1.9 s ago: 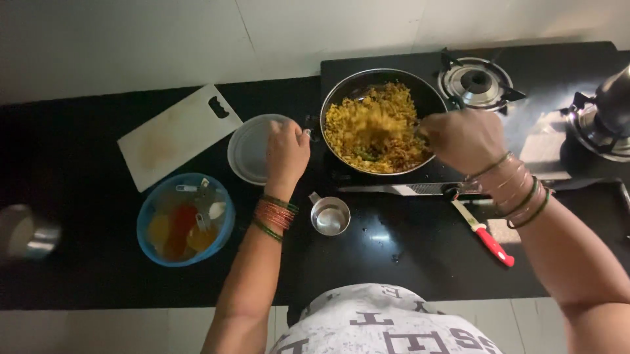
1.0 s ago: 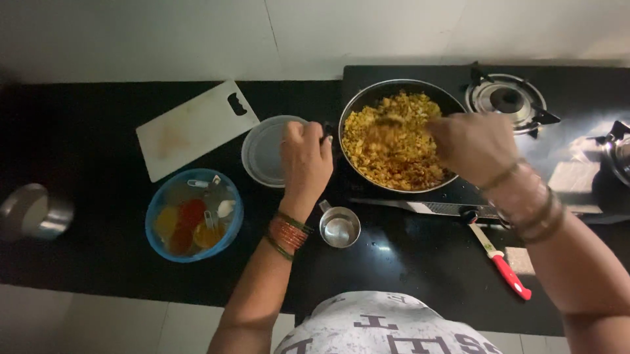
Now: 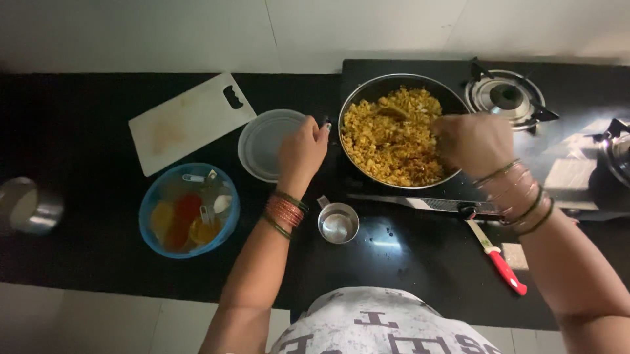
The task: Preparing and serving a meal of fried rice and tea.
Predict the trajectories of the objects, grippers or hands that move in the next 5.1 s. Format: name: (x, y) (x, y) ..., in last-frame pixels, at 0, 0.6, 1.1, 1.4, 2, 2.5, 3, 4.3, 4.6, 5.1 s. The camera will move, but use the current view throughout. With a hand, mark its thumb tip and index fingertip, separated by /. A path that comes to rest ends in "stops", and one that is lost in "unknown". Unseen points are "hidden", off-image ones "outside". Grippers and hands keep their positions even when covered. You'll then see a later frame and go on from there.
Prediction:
metal spoon: (413, 118) (423, 101) (421, 172) (427, 118) (441, 129) (434, 146) (424, 122) (417, 142) (427, 86) (427, 153)
right hand: (453, 124)/(437, 120) (457, 100)/(464, 107) (463, 171)/(442, 170) (460, 126)/(451, 124) (478, 132)/(467, 134) (465, 156)/(457, 155) (453, 122)/(439, 119) (454, 154)/(435, 146) (456, 101)/(463, 103) (468, 149)/(453, 150)

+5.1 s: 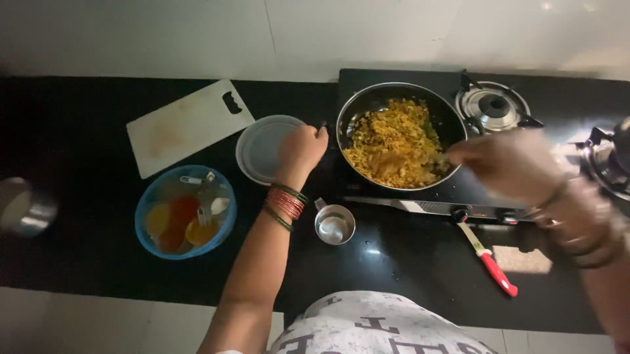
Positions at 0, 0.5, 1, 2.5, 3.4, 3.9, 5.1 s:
metal spoon: (423, 160) (428, 142) (420, 133) (409, 130) (416, 129) (438, 140) (416, 151)
left hand: (325, 129)/(317, 142) (317, 128)/(312, 139) (311, 131)/(310, 132) (318, 131)/(309, 145) (319, 133)/(311, 146) (318, 127)/(314, 142) (326, 130)/(316, 144)
right hand: (462, 157)/(448, 158) (461, 143)/(450, 140) (456, 136)/(449, 139) (442, 137)/(428, 133) (449, 148)/(452, 150) (470, 138)/(469, 145) (453, 156)/(442, 154)

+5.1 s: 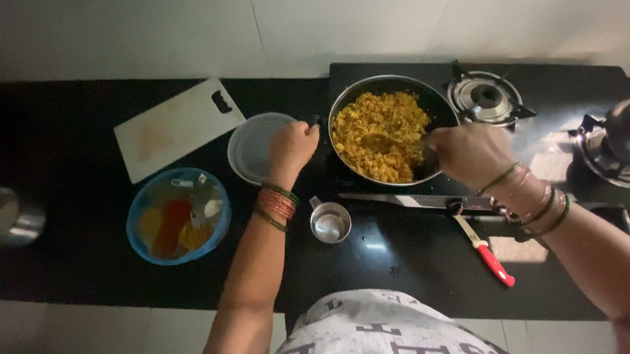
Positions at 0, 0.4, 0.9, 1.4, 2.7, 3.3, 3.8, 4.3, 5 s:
metal spoon: (408, 144) (390, 106) (393, 148) (390, 121) (436, 99) (458, 135) (452, 141) (438, 91) (432, 144)
left hand: (318, 125)/(308, 139) (320, 125)/(311, 140) (321, 119)/(311, 136) (324, 123)/(315, 141) (312, 123)/(306, 139) (304, 129)/(312, 106) (317, 114)/(310, 126) (317, 123)/(311, 138) (319, 120)/(309, 137)
right hand: (444, 147)/(433, 146) (426, 105)/(404, 102) (437, 157)/(413, 152) (432, 124)/(410, 116) (467, 114)/(456, 111) (491, 129)/(479, 134) (478, 126)/(480, 141) (451, 103)/(460, 108) (477, 145)/(464, 147)

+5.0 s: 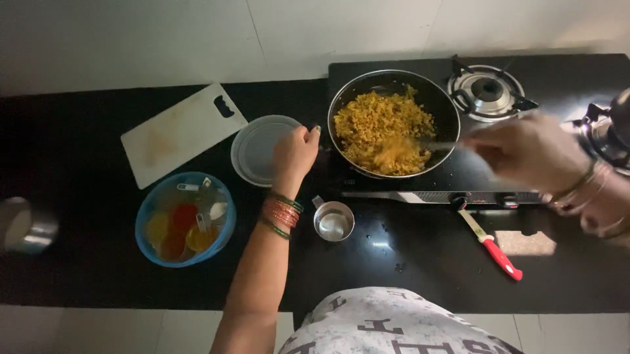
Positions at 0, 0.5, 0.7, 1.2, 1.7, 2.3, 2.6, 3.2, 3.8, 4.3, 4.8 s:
metal spoon: (433, 147) (409, 110) (417, 133) (418, 114) (408, 129) (423, 173) (400, 156) (405, 148) (415, 139) (433, 133) (405, 148)
left hand: (318, 127)/(309, 144) (314, 126)/(305, 133) (312, 123)/(303, 131) (311, 137)/(295, 120) (312, 142)/(296, 126) (303, 139)/(294, 126) (313, 139)/(304, 124) (313, 141)/(305, 128) (311, 140)/(303, 134) (305, 141)/(299, 137) (303, 142)/(298, 141)
right hand: (479, 147)/(465, 149) (427, 119)/(416, 112) (452, 131)/(433, 132) (445, 129)/(438, 132) (435, 130)/(425, 130) (459, 179)/(446, 171) (435, 155)/(425, 153) (437, 144)/(426, 143) (452, 143)/(431, 136) (462, 137)/(451, 141) (438, 161)/(419, 156)

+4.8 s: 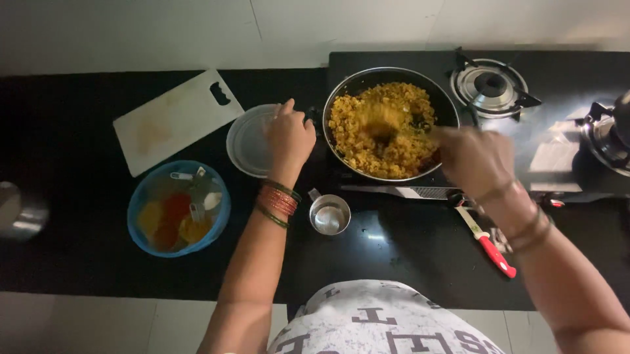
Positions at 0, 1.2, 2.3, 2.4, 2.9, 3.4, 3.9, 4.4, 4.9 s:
metal spoon: (411, 131) (431, 110) (414, 117) (414, 130) (425, 119) (436, 148) (417, 130) (419, 125) (399, 130)
left hand: (308, 123)/(303, 121) (308, 127)/(304, 126) (312, 122)/(307, 124) (311, 121)/(306, 128) (309, 120)/(299, 128) (307, 117)/(300, 127) (311, 124)/(303, 134) stops
right hand: (445, 145)/(426, 140) (464, 114)/(451, 114) (441, 135)/(432, 138) (447, 141)/(432, 137) (450, 134)/(440, 129) (463, 142)/(456, 146) (451, 146)/(440, 144) (447, 137)/(433, 131) (436, 142)/(414, 136)

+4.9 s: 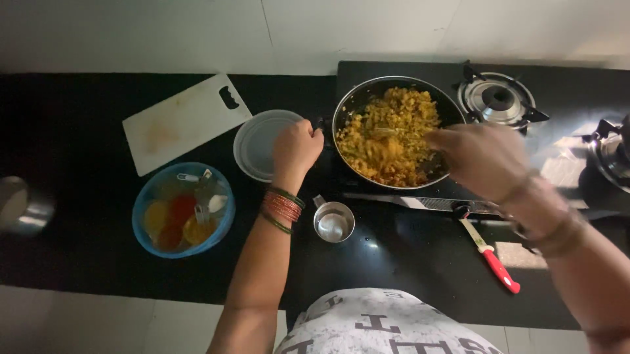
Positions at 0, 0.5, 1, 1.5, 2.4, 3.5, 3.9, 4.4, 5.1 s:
metal spoon: (408, 135) (429, 136) (459, 136) (459, 136) (459, 136) (459, 136) (459, 136) hidden hidden
small steel cup with handle: (334, 222) (334, 222) (334, 222) (334, 222) (334, 222) (334, 222) (334, 222) (377, 220) outside
black stove knob: (461, 209) (461, 209) (461, 209) (482, 189) outside outside outside hidden hidden
left hand: (319, 129)/(310, 140) (322, 115)/(312, 129) (370, 123)/(390, 106) (387, 175)/(393, 142) (504, 279)/(547, 235) outside/(413, 328) (381, 212)/(333, 190) (384, 222)/(350, 199) outside
right hand: (446, 148)/(424, 142) (466, 159)/(453, 144) (528, 176)/(523, 171) (480, 185)/(466, 195) outside (466, 299)/(462, 292) (481, 345)/(471, 334) outside outside

